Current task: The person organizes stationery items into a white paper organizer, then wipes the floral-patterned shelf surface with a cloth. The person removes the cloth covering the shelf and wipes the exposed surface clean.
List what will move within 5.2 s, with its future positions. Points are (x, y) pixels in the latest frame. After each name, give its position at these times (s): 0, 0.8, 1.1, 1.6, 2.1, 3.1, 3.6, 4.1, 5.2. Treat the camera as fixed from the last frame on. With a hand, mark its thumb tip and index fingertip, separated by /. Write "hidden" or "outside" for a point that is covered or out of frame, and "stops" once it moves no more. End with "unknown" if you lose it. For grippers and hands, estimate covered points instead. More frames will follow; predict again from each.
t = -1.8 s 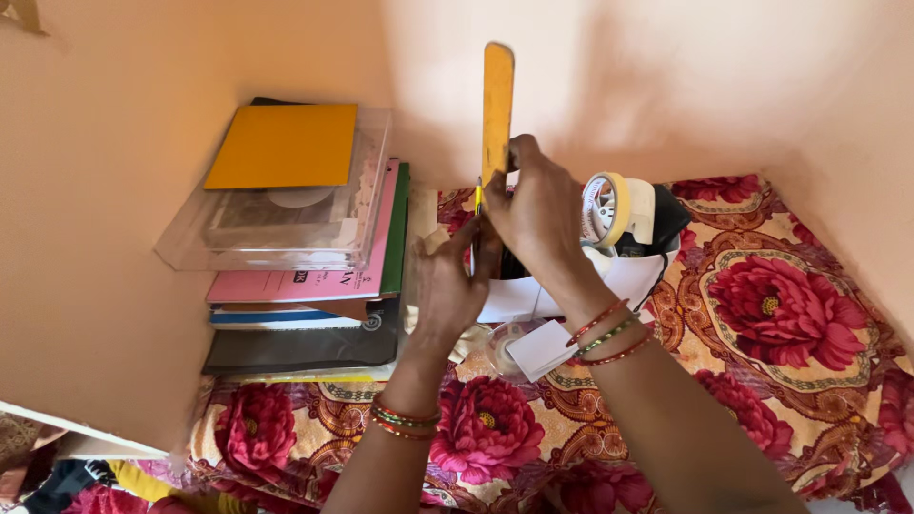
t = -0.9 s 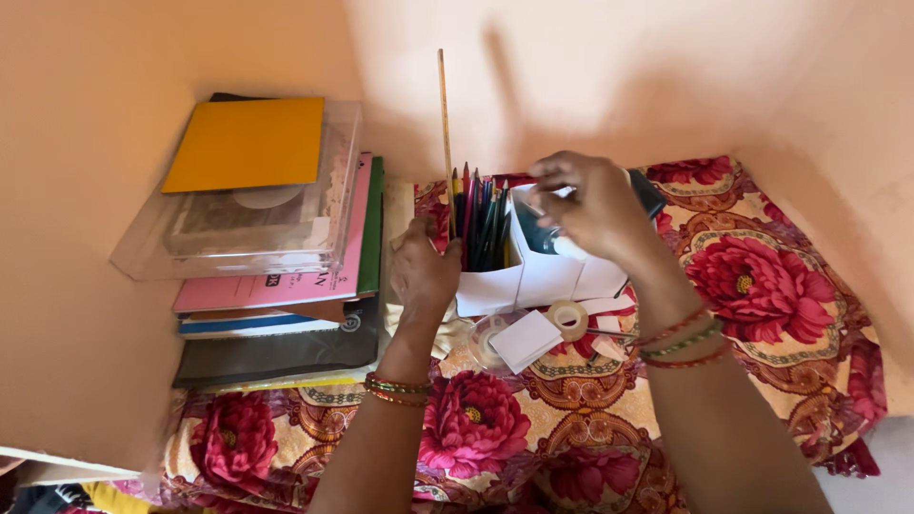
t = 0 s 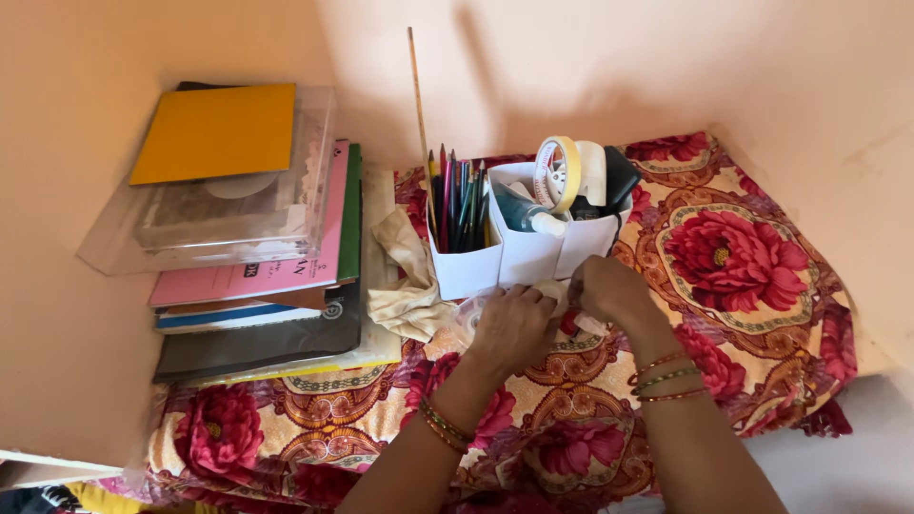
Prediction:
white paper organizer: (526, 250) (526, 250) (526, 250) (526, 250) (526, 250) (526, 250) (521, 211) (520, 186) (527, 198)
clear pen with orange ends: (590, 291) (584, 269) (481, 193) hidden hidden hidden hidden hidden hidden
blue spray bottle: (521, 210) (521, 210) (521, 210) (521, 210) (521, 210) (521, 203) (506, 174) (508, 165) (499, 159)
large yellowish tape roll: (558, 173) (558, 173) (558, 173) (558, 173) (558, 173) (558, 173) (558, 173) (558, 173) (541, 153)
left hand: (554, 319)/(544, 312) (527, 249)/(527, 248) (435, 214)/(437, 202) (453, 228)/(460, 214) (522, 307)/(523, 302) (501, 243)/(502, 235) (490, 192)/(490, 180) (493, 176)/(493, 160) (497, 173)/(492, 163)
right hand: (584, 298)/(576, 298) (615, 280)/(606, 268) (486, 185)/(499, 172) (497, 211)/(493, 202) (537, 309)/(556, 281) (538, 225)/(561, 203) (509, 125)/(514, 113) (509, 110)/(512, 98) (537, 136)/(553, 132)

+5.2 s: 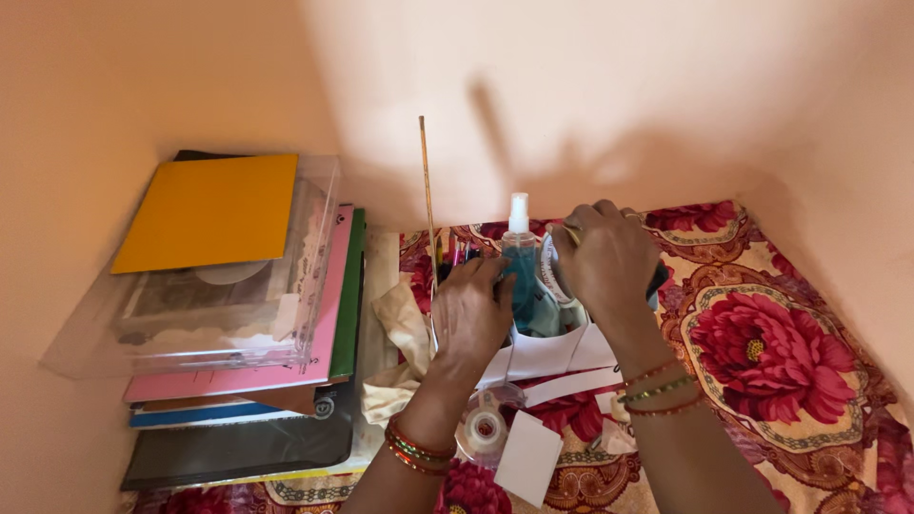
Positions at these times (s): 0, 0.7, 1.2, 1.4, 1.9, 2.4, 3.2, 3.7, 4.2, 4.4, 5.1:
white paper organizer: (543, 350) (568, 354) (542, 395) stops
small tape roll: hidden (632, 407) (632, 407) (627, 408) (590, 333) (534, 314) (533, 311) (542, 335) (542, 335) (542, 335) hidden
large yellowish tape roll: (561, 260) (575, 270) (599, 289) stops
clear tape dispenser: (484, 425) (484, 425) (484, 425) (484, 425) hidden hidden hidden hidden (486, 428) (490, 434) (522, 359)
left hand: (511, 276)/(506, 263) (549, 294)/(547, 279) (603, 364)/(605, 329) (599, 368)/(596, 332) (518, 330)/(506, 295) (515, 331)/(496, 292) (515, 333)/(516, 297) (532, 361)/(537, 326) (480, 342)/(490, 319) (492, 344)/(499, 323) (470, 329)/(478, 310)
right hand: (557, 234)/(575, 231) (596, 257)/(609, 235) (641, 368)/(647, 353) (624, 413)/(630, 384) (600, 339)/(615, 313) (526, 315)/(543, 298) (551, 311)/(548, 311) (573, 395)/(574, 387) (488, 428)/(509, 395) (483, 439)/(517, 391) (544, 367)/(565, 330)

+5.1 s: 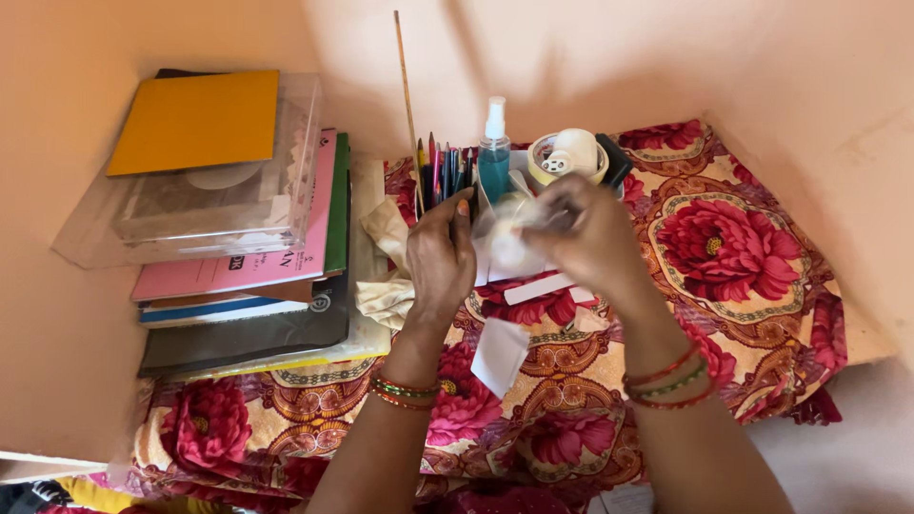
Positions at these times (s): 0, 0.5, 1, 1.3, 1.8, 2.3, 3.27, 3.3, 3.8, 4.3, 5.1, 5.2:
white paper organizer: (507, 246) (507, 246) (507, 246) (507, 246) (507, 246) (507, 246) (507, 246) (507, 246) (507, 246) (507, 246) (534, 231) (534, 228)
large yellowish tape roll: (567, 160) (567, 160) (567, 160) (567, 160) (571, 156) (618, 104) (639, 245) stops
clear tape dispenser: (507, 237) (504, 161) (515, 188) (517, 190) (533, 178) stops
white gadget with black strap: (573, 151) (573, 151) (573, 151) (573, 151) (573, 151) (573, 151) (574, 143) (577, 141) (643, 102) (604, 143) (631, 97) (631, 97)
left hand: (461, 203)/(467, 189) (476, 187)/(475, 155) (479, 187)/(484, 165) (490, 198)/(495, 172) (499, 206)/(492, 169) (519, 206)/(512, 166) (571, 223)/(549, 213) (570, 223)/(548, 214) (566, 225)/(543, 226) (572, 235)/(548, 239) (448, 225)/(415, 186) (450, 224)/(420, 189)
right hand: (526, 235)/(544, 203) (510, 193)/(539, 160) (513, 191)/(526, 150) (514, 198)/(526, 169) (587, 173)/(589, 155) (607, 152)/(621, 138) (547, 176)/(586, 128) (548, 176)/(586, 128) (628, 130)/(671, 81) (586, 174)/(612, 131) (617, 204)/(613, 197) (618, 206)/(612, 195)

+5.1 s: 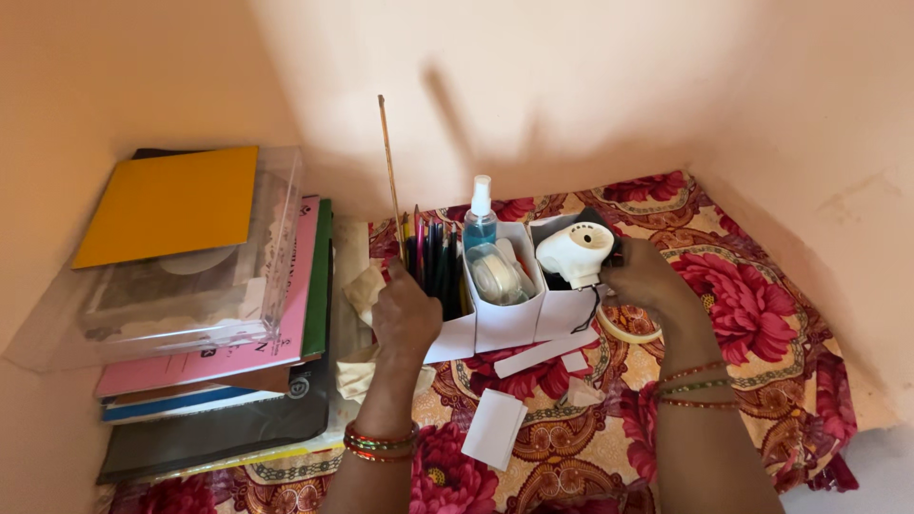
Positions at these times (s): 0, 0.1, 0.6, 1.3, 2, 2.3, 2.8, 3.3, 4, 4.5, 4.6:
white paper organizer: (507, 317) (507, 314) (539, 272) (537, 262) (515, 278) (479, 249) (229, 205) (106, 192) (114, 177) (126, 179) (126, 179)
left hand: (422, 300)/(387, 260) (424, 300)/(393, 264) (459, 258)/(430, 222) (462, 248)/(435, 215) (439, 273)/(427, 247) (377, 252)/(367, 222) (61, 197)/(67, 177) outside (33, 166)/outside (351, 269)/(315, 223) (390, 287)/(363, 244)
right hand: (597, 273)/(593, 263) (599, 275)/(591, 262) (640, 232)/(625, 207) (624, 218)/(617, 198) (603, 226)/(592, 229) (586, 173)/(572, 166) (350, 102)/(338, 105) (216, 85)/(221, 99) (238, 127)/(256, 109) (364, 267)/(360, 242) (408, 295)/(402, 279)

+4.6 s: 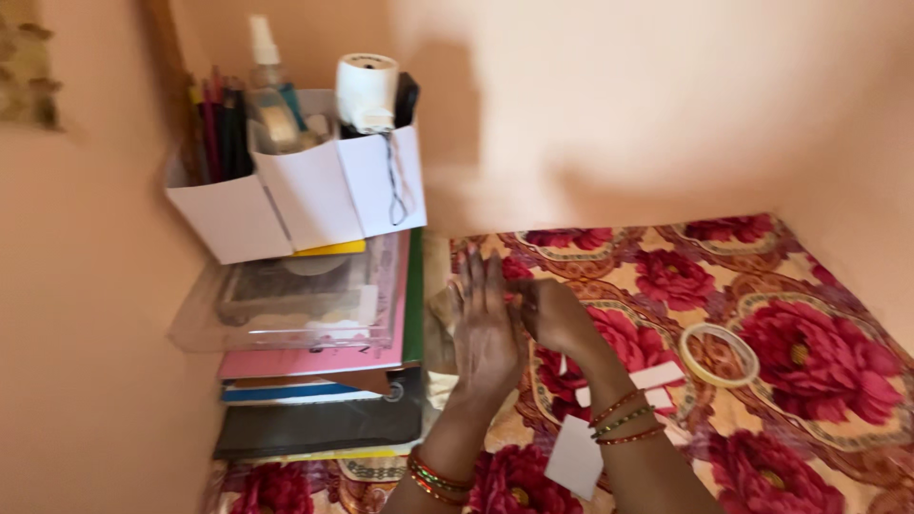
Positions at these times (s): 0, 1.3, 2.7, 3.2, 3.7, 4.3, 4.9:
large yellowish tape roll: (718, 356) (578, 260) (303, 99) stops
folded white paper: (576, 457) (576, 457) (576, 457) (576, 457) (589, 457) (557, 390) (371, 230)
long white paper strip: (640, 381) (640, 381) (640, 381) (640, 381) (625, 391) (647, 399) (647, 399)
left hand: (514, 295)/(489, 254) (534, 318)/(524, 276) (299, 185)/(257, 113) (477, 326)/(487, 277) (620, 465)/(565, 407) (558, 374)/(543, 352) (358, 248)/(302, 209)
right hand: (514, 304)/(506, 289) (580, 303)/(590, 282) (330, 117)/(298, 65) (537, 313)/(530, 304) (637, 407)/(619, 384) (575, 368)/(579, 365) (390, 240)/(392, 234)

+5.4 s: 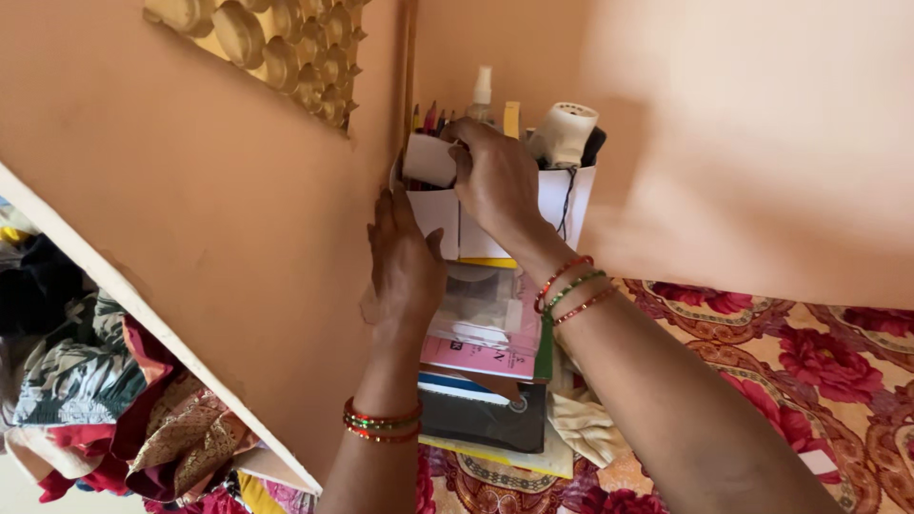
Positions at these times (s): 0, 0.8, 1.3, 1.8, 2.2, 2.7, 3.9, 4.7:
cream wiping cloth: (583, 414) (583, 414) (613, 421) (690, 312) (654, 359) (804, 369) (815, 422) (793, 423)
long white paper strip: (817, 461) (817, 461) (817, 461) (817, 461) (817, 461) (805, 440) (756, 432) (749, 436)
small white paper scrap: (811, 478) (811, 478) (811, 478) (811, 478) (811, 478) (811, 478) (768, 446) hidden
left hand: (436, 236)/(394, 191) (463, 243)/(452, 193) (596, 342)/(597, 292) (601, 390)/(604, 348) (630, 405)/(630, 372) (745, 483)/(729, 456) (696, 440)/(690, 427) (699, 448)/(687, 403)
right hand: (458, 148)/(452, 137) (497, 196)/(482, 181) (592, 375)/(606, 333) (706, 327)/(695, 311) (658, 404)/(657, 383) (838, 398)/(863, 363) (756, 424)/(747, 408) (758, 438)/(811, 423)

